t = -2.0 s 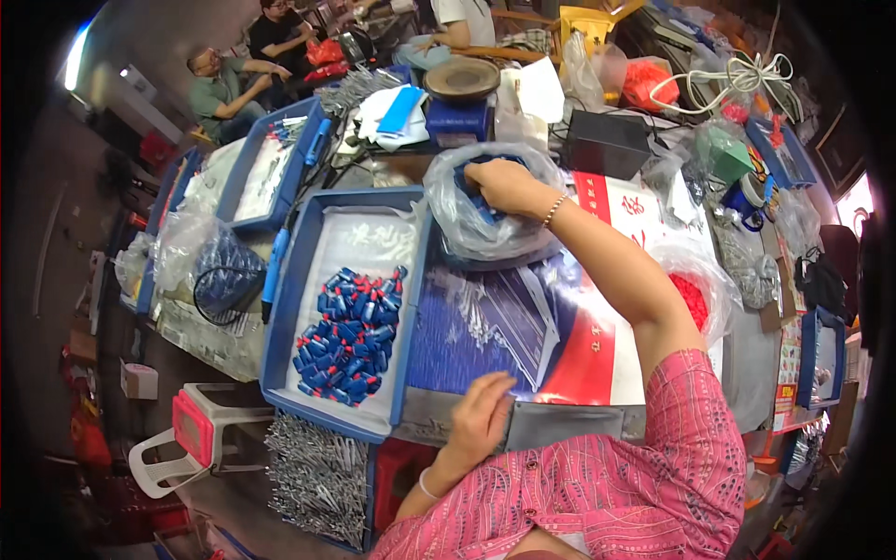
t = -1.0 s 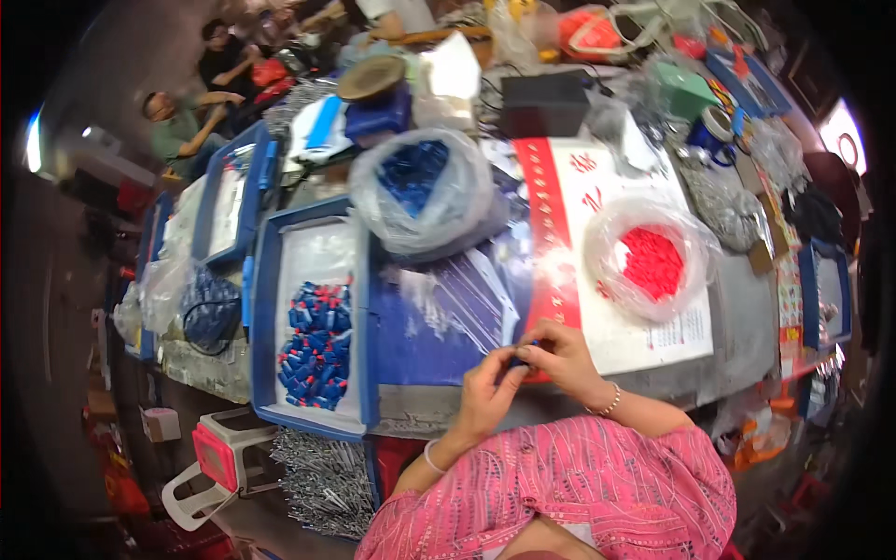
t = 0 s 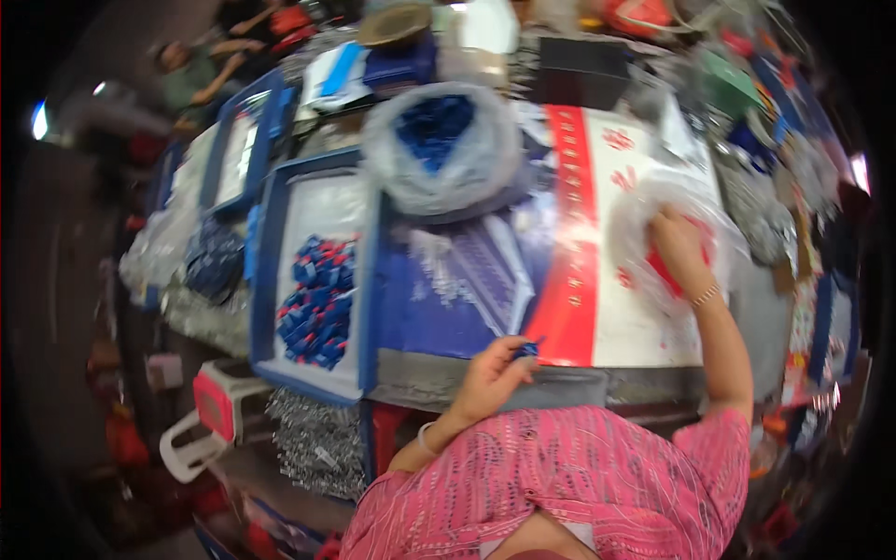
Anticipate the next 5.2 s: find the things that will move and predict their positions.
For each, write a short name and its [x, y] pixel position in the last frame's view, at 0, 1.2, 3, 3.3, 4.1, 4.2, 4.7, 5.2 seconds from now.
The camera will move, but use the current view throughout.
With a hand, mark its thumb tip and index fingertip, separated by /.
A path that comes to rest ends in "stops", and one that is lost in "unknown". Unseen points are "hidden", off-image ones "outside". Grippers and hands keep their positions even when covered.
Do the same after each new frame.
small blue plastic bottle with nozzle: [526, 350] [538, 350] [545, 358] [544, 356] [543, 380] [545, 381] [540, 380] [542, 389]
small red plastic cap: hidden hidden [572, 339] [567, 341] [568, 373] [569, 376] [561, 377] hidden
left hand: [522, 361]/[525, 342] [537, 360]/[543, 346] [539, 369]/[549, 355] [538, 368]/[548, 354] [536, 387]/[548, 375] [539, 390]/[547, 376] [536, 391]/[537, 372] [533, 398]/[535, 381]
right hand: [656, 231]/[656, 232] [663, 237]/[665, 238] [579, 332]/[569, 334] [571, 340]/[566, 337] [569, 385]/[571, 360] [569, 388]/[577, 369] [558, 392]/[569, 376] [553, 387]/[574, 391]

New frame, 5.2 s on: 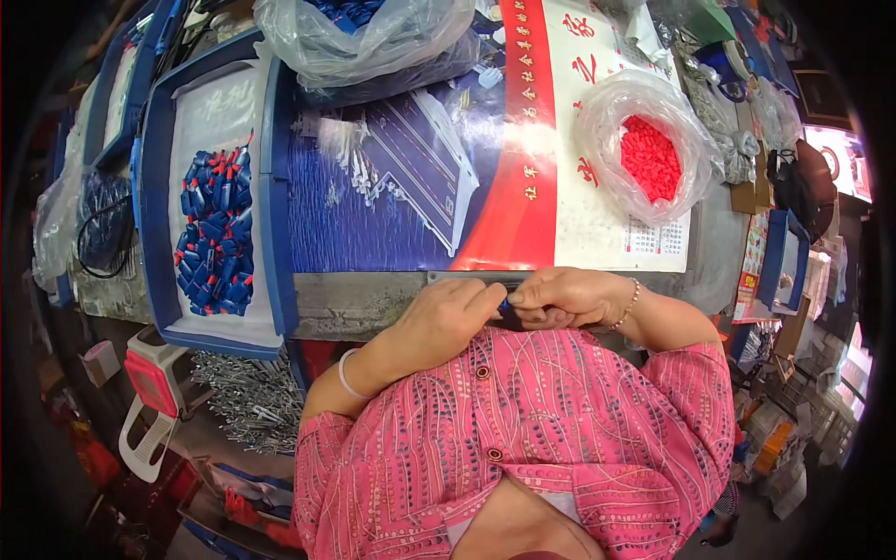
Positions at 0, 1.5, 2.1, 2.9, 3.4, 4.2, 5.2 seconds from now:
small blue plastic bottle with nozzle: [504, 304] [493, 311] [470, 280] [480, 284] [480, 289] [469, 290] hidden
small red plastic cap: hidden [514, 309] [502, 292] [486, 270] hidden hidden hidden
left hand: [494, 315]/[495, 294] [489, 310]/[493, 293] [465, 287]/[467, 269] [472, 291]/[477, 269] [473, 299]/[482, 277] [472, 302]/[469, 283] [394, 276]/[393, 256]
right hand: [519, 302]/[543, 304] [514, 319]/[534, 299] [483, 262]/[513, 295] [495, 270]/[508, 294] [490, 293]/[505, 298] [493, 290]/[490, 275] [342, 18]/[333, 11]

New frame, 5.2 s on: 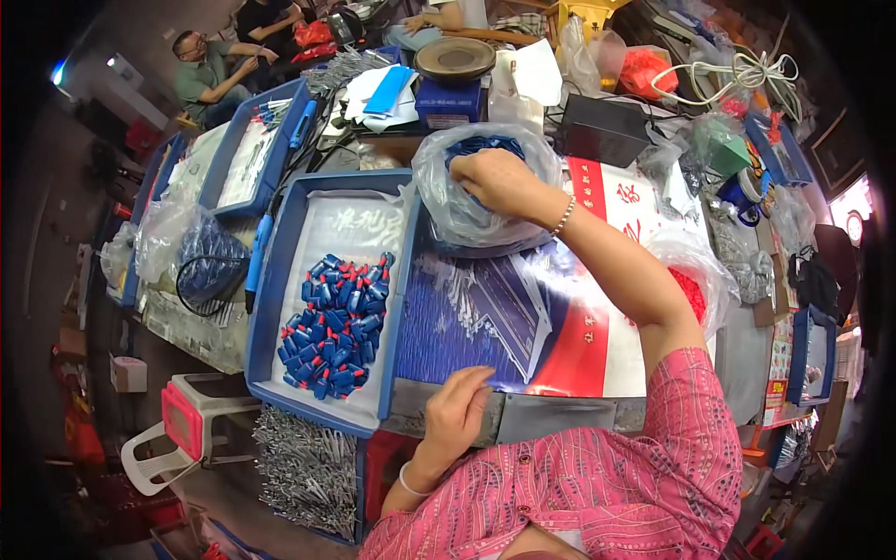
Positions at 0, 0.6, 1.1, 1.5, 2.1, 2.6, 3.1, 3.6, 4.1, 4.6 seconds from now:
small blue plastic bottle with nozzle: hidden [545, 337] [550, 399] [544, 392] [565, 385] [557, 389] [537, 388] [540, 383] [545, 389] [554, 392]
small red plastic cap: hidden hidden hidden hidden [608, 374] [586, 383] [566, 390] [554, 390] [569, 376] [571, 379]
left hand: [485, 388]/[488, 373] [517, 370]/[519, 344] [552, 407]/[557, 390] [544, 400]/[550, 386] [562, 394]/[567, 379] [555, 397]/[560, 381] [556, 392]/[552, 381] [549, 387]/[554, 389] [552, 393]/[548, 382] [553, 396]/[553, 390]
right hand: [467, 185]/[460, 177] [572, 333]/[570, 325] [608, 371]/[606, 360] [655, 281]/[656, 276] [610, 381]/[610, 366] [590, 390]/[582, 369] [571, 396]/[571, 385] [559, 399]/[560, 389] [576, 374]/[571, 371] [578, 373]/[573, 368]

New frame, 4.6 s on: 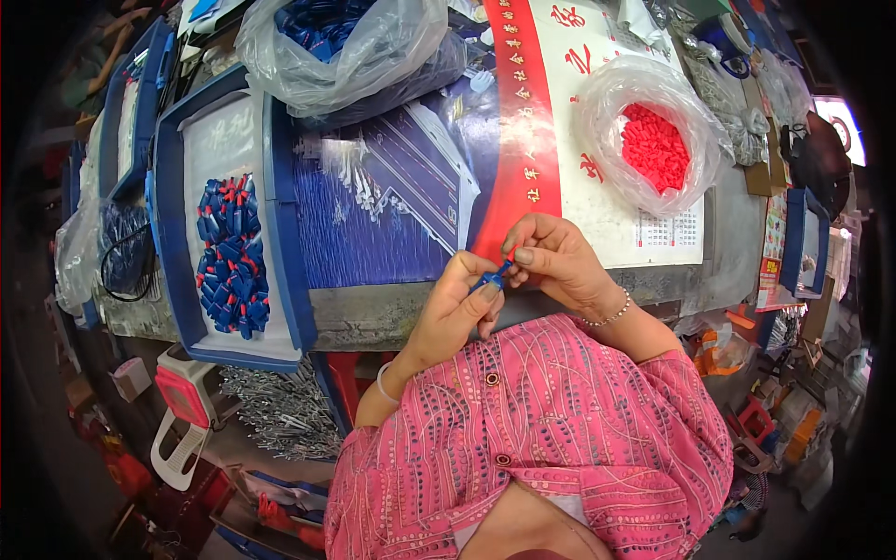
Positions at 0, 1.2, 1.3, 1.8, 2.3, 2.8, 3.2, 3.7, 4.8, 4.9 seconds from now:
small blue plastic bottle with nozzle: [491, 280] [500, 308] [500, 305] [504, 320] [491, 293] [497, 292] [493, 274] [488, 287] [475, 275] [464, 268]
small red plastic cap: [511, 262] [524, 298] [527, 297] hidden hidden hidden hidden hidden hidden hidden
left hand: [491, 285]/[492, 274] [506, 323]/[496, 294] [503, 322]/[493, 293] [503, 330]/[490, 308] [497, 306]/[491, 277] [503, 302]/[501, 303] [495, 286]/[484, 270] [498, 299]/[492, 290] [480, 295]/[468, 272] [473, 286]/[458, 265]
right hand: [520, 253]/[512, 245] [526, 321]/[531, 303] [527, 315]/[537, 291] [508, 296]/[538, 322] [505, 300]/[528, 299] [521, 299]/[530, 281] [500, 264]/[521, 288] [504, 288]/[519, 280] [483, 278]/[494, 274] [472, 252]/[486, 275]

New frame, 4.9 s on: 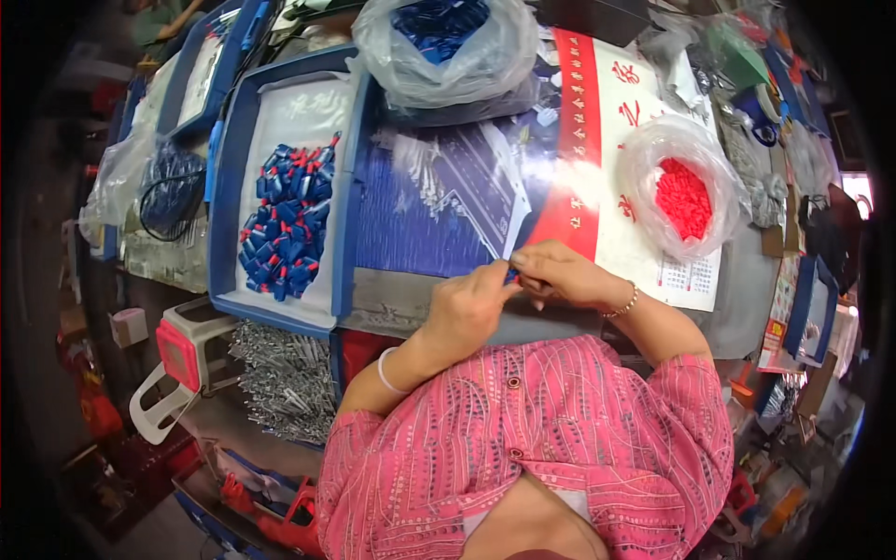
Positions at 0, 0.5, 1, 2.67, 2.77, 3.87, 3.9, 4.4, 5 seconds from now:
small blue plastic bottle with nozzle: [511, 276] [489, 268] [492, 268] [516, 294] [516, 289] [497, 289] [497, 288] [499, 294] [514, 300]
small red plastic cap: hidden [509, 255] [513, 253] hidden hidden [512, 289] [513, 289] [518, 284] [512, 289]
left hand: [515, 293]/[507, 272] [492, 278]/[495, 262] [501, 275]/[502, 260] [514, 305]/[515, 278] [512, 305]/[511, 282] [506, 297]/[510, 290] [506, 297]/[510, 290] [506, 301]/[508, 288] [516, 310]/[512, 285]
right hand: [521, 262]/[527, 288] [593, 275]/[579, 282] unknown

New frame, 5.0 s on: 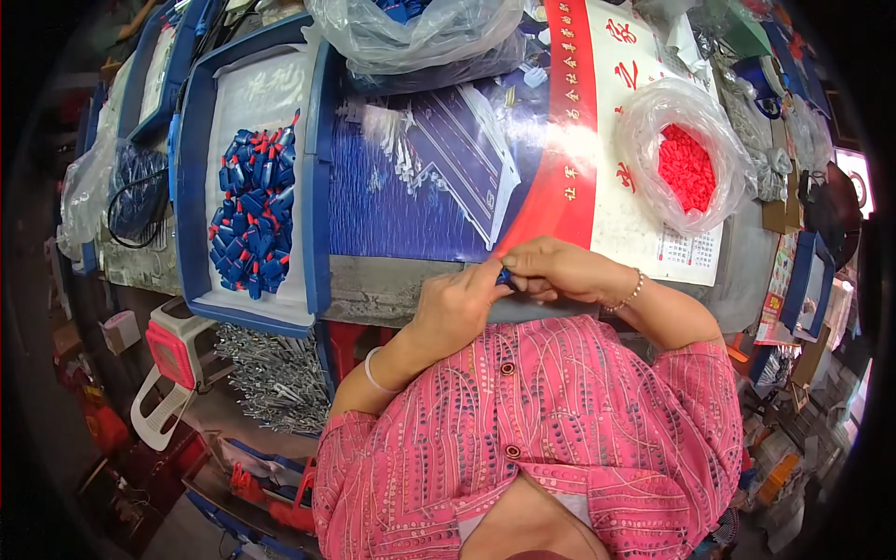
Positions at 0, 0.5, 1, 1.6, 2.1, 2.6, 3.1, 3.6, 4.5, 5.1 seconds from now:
small blue plastic bottle with nozzle: [503, 277] [478, 276] [378, 259] hidden hidden hidden hidden hidden hidden hidden
small red plastic cap: [499, 266] [494, 270] [390, 245] hidden hidden hidden hidden hidden hidden hidden
small blue plastic bottle with nozzle: hidden hidden hidden hidden hidden hidden [523, 227] [524, 245] [529, 244] [500, 251]
small red plastic cap: hidden hidden hidden hidden hidden hidden hidden hidden [582, 225] [544, 253]
left hand: [505, 288]/[499, 261] [483, 285]/[491, 273] [389, 261]/[386, 240] [417, 155]/[409, 114] [362, 61]/[353, 46] [362, 84]/[347, 57] [525, 241]/[529, 210] [525, 257]/[534, 236] [533, 255]/[541, 240] [529, 256]/[525, 248]
right hand: [509, 258]/[524, 288] [519, 270]/[516, 270] [516, 260]/[512, 248] [433, 62]/[411, 35] [389, 22]/outside [401, 26]/[385, 0] [553, 218]/[548, 202] [657, 157]/[658, 154] [593, 214]/[576, 218] [545, 263]/[546, 246]

